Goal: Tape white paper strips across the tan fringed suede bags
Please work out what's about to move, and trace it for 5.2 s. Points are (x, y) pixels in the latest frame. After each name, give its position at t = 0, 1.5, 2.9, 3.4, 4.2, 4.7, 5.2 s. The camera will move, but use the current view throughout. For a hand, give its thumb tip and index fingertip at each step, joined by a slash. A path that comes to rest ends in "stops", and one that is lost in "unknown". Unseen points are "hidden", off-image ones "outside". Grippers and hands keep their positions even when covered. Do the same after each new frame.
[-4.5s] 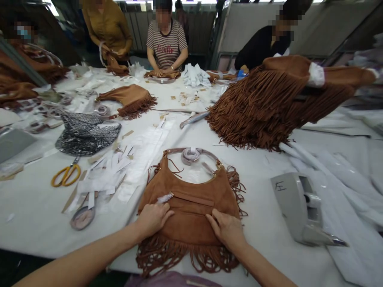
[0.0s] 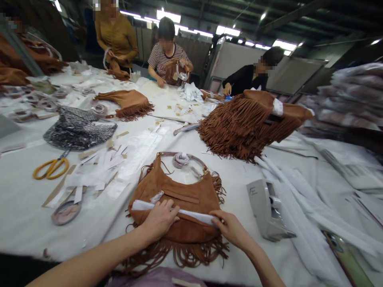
translucent white paper band: (184, 177) (184, 177) (186, 173) (184, 164) (179, 203) (180, 203) (179, 197)
left hand: (177, 217)/(178, 210) (177, 208)/(173, 211) (172, 226)/(181, 214) (172, 226)/(181, 214) (172, 229)/(175, 221) (170, 229)/(178, 216) (170, 232)/(180, 220)
right hand: (214, 217)/(208, 216) (189, 209)/(191, 215) (185, 169)/(186, 170) (187, 154)/(187, 156) (183, 224)/(177, 219) (182, 227)/(176, 220) (178, 201)/(177, 190)

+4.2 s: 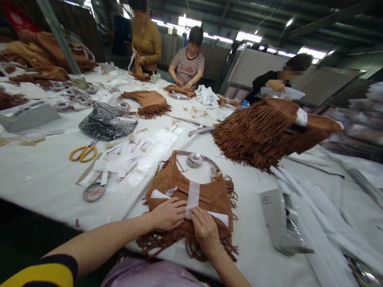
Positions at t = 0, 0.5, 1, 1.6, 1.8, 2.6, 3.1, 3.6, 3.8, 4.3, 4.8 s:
left hand: (184, 222)/(187, 216) (182, 222)/(191, 212) (183, 224)/(193, 215) (186, 240)/(193, 214) (180, 232)/(192, 215) (175, 229)/(190, 215) (175, 228)/(189, 215) (175, 228)/(189, 215) (176, 228)/(189, 215) (177, 230)/(190, 217) (187, 220)/(188, 209)
right hand: (195, 219)/(189, 214) (195, 222)/(188, 214) (191, 197)/(191, 187) (189, 228)/(191, 209) (203, 241)/(194, 225) (198, 267)/(190, 255) (188, 258)/(177, 253) (183, 263)/(174, 253) (179, 265)/(171, 254) (188, 248)/(178, 242) (196, 208)/(194, 212)

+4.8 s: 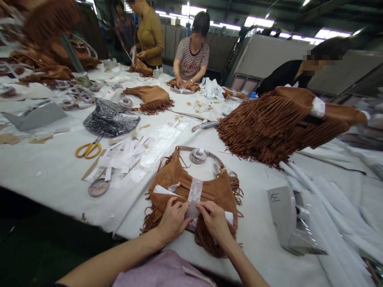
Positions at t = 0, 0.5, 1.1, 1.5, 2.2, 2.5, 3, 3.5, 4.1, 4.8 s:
tan fringed suede bag: (194, 203) (195, 201) (195, 202) (195, 201) (186, 201) (185, 203) (186, 203) (186, 202) (191, 201) (192, 204)
piece of clear tape: hidden hidden hidden hidden hidden hidden (315, 239) (323, 267) (305, 250) (196, 200)
left hand: (190, 216)/(191, 206) (188, 207)/(191, 201) (197, 234)/(200, 211) (197, 240)/(198, 211) (196, 240)/(198, 216) (196, 239)/(198, 217) (192, 235)/(199, 217) (193, 235)/(198, 217) (192, 234)/(198, 212) (196, 237)/(198, 212)
right hand: (199, 205)/(196, 209) (196, 198)/(198, 203) (198, 199)/(198, 203) (200, 196)/(199, 196) (270, 225)/(267, 217) (356, 251)/(332, 250) (322, 241)/(318, 246) (327, 272)/(325, 275) (309, 256)/(306, 261) (200, 200)/(201, 204)

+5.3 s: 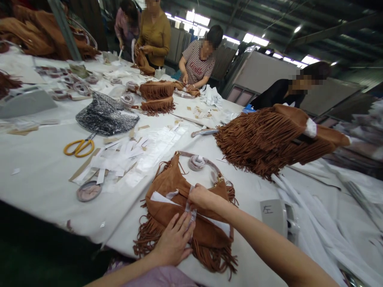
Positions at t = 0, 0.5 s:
right hand: (192, 206)/(193, 206) (192, 205)/(190, 190)

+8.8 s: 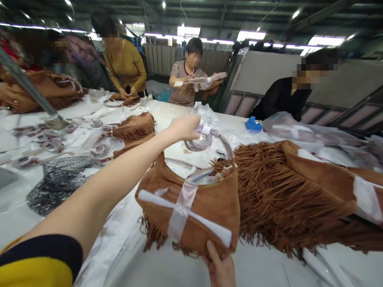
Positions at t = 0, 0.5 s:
tan fringed suede bag: (189, 211) (191, 179)
long folded white paper strip: (184, 212) (192, 178)
translucent white paper band: (182, 210) (189, 178)
piece of clear tape: (181, 214) (189, 181)
left hand: (194, 134)/(195, 125) (175, 174)/(175, 163)
right hand: (210, 243)/(211, 230) (206, 188)/(210, 190)

